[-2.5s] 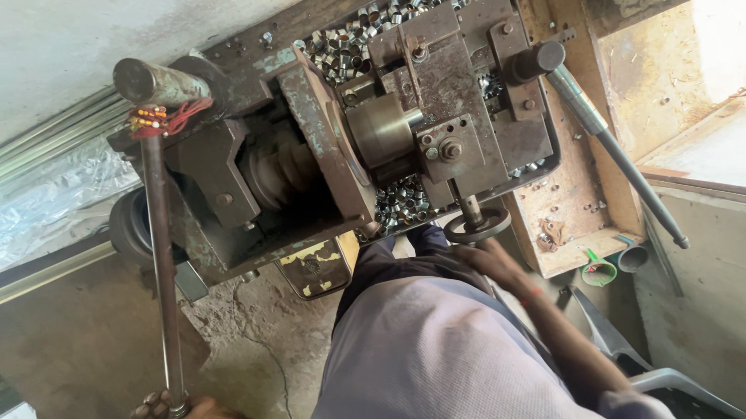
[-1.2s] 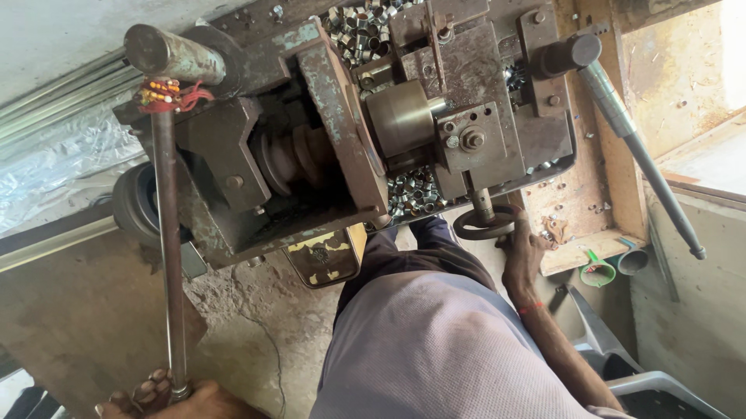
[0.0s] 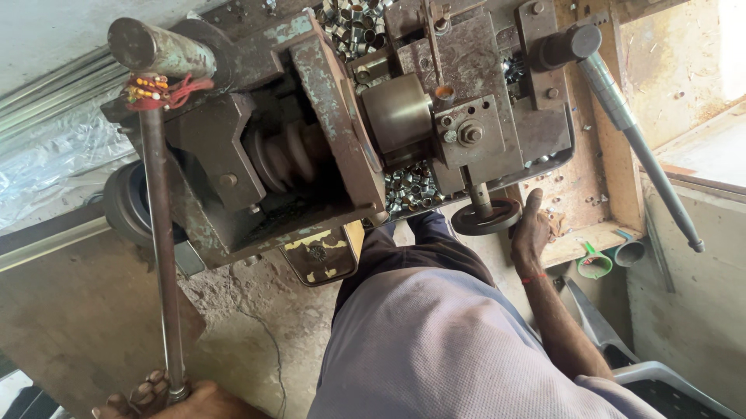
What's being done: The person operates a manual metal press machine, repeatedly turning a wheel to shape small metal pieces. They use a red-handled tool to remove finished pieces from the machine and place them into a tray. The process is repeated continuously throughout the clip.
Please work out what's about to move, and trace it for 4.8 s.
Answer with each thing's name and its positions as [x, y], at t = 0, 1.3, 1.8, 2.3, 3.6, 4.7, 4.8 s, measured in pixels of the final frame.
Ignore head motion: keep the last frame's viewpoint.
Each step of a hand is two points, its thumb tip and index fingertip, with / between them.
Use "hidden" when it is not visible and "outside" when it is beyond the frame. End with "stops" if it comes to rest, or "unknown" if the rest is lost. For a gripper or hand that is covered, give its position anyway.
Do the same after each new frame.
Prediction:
left hand: outside/[112, 402] [143, 393]/[122, 399] [138, 396]/[117, 402] stops
right hand: [540, 194]/[514, 228] [459, 237]/[456, 235] [471, 234]/[469, 243] [536, 198]/[516, 234] [482, 223]/[479, 213] [539, 195]/[511, 228] [539, 196]/[515, 231]

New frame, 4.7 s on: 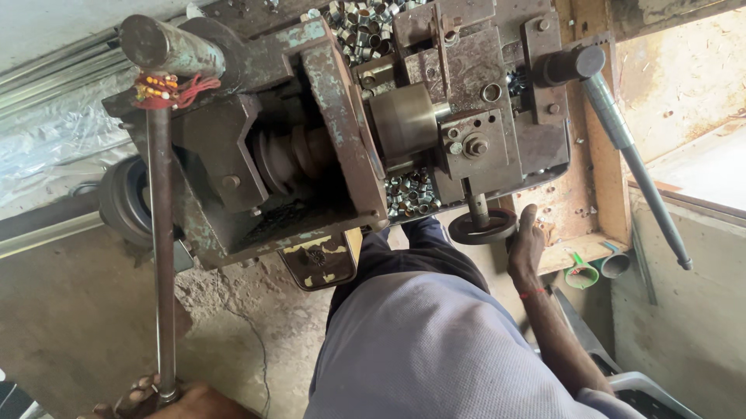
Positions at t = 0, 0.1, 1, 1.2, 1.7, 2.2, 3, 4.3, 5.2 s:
left hand: [124, 395]/[97, 402] [124, 396]/[97, 403] [121, 393]/[93, 401] [124, 396]/[96, 404] [123, 395]/[92, 405] [138, 391]/[96, 405] unknown
right hand: [536, 206]/[507, 237] [536, 207]/[511, 239] [494, 245]/[483, 250] [459, 237]/[462, 234] [486, 244]/[482, 238] [513, 217]/[492, 228] [524, 219]/[502, 245] [496, 240]/[492, 225] [538, 208]/[511, 241]

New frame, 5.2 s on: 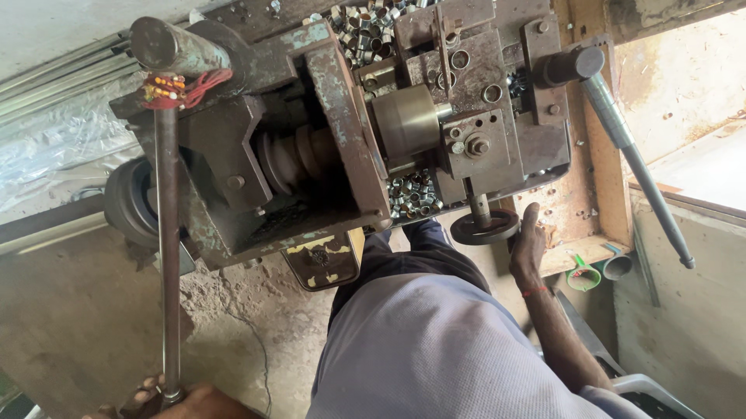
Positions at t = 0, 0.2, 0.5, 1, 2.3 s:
right hand: [539, 208]/[512, 241] [536, 205]/[508, 238] [470, 240]/[471, 251] [464, 256]/[457, 255] [532, 207]/[507, 236]

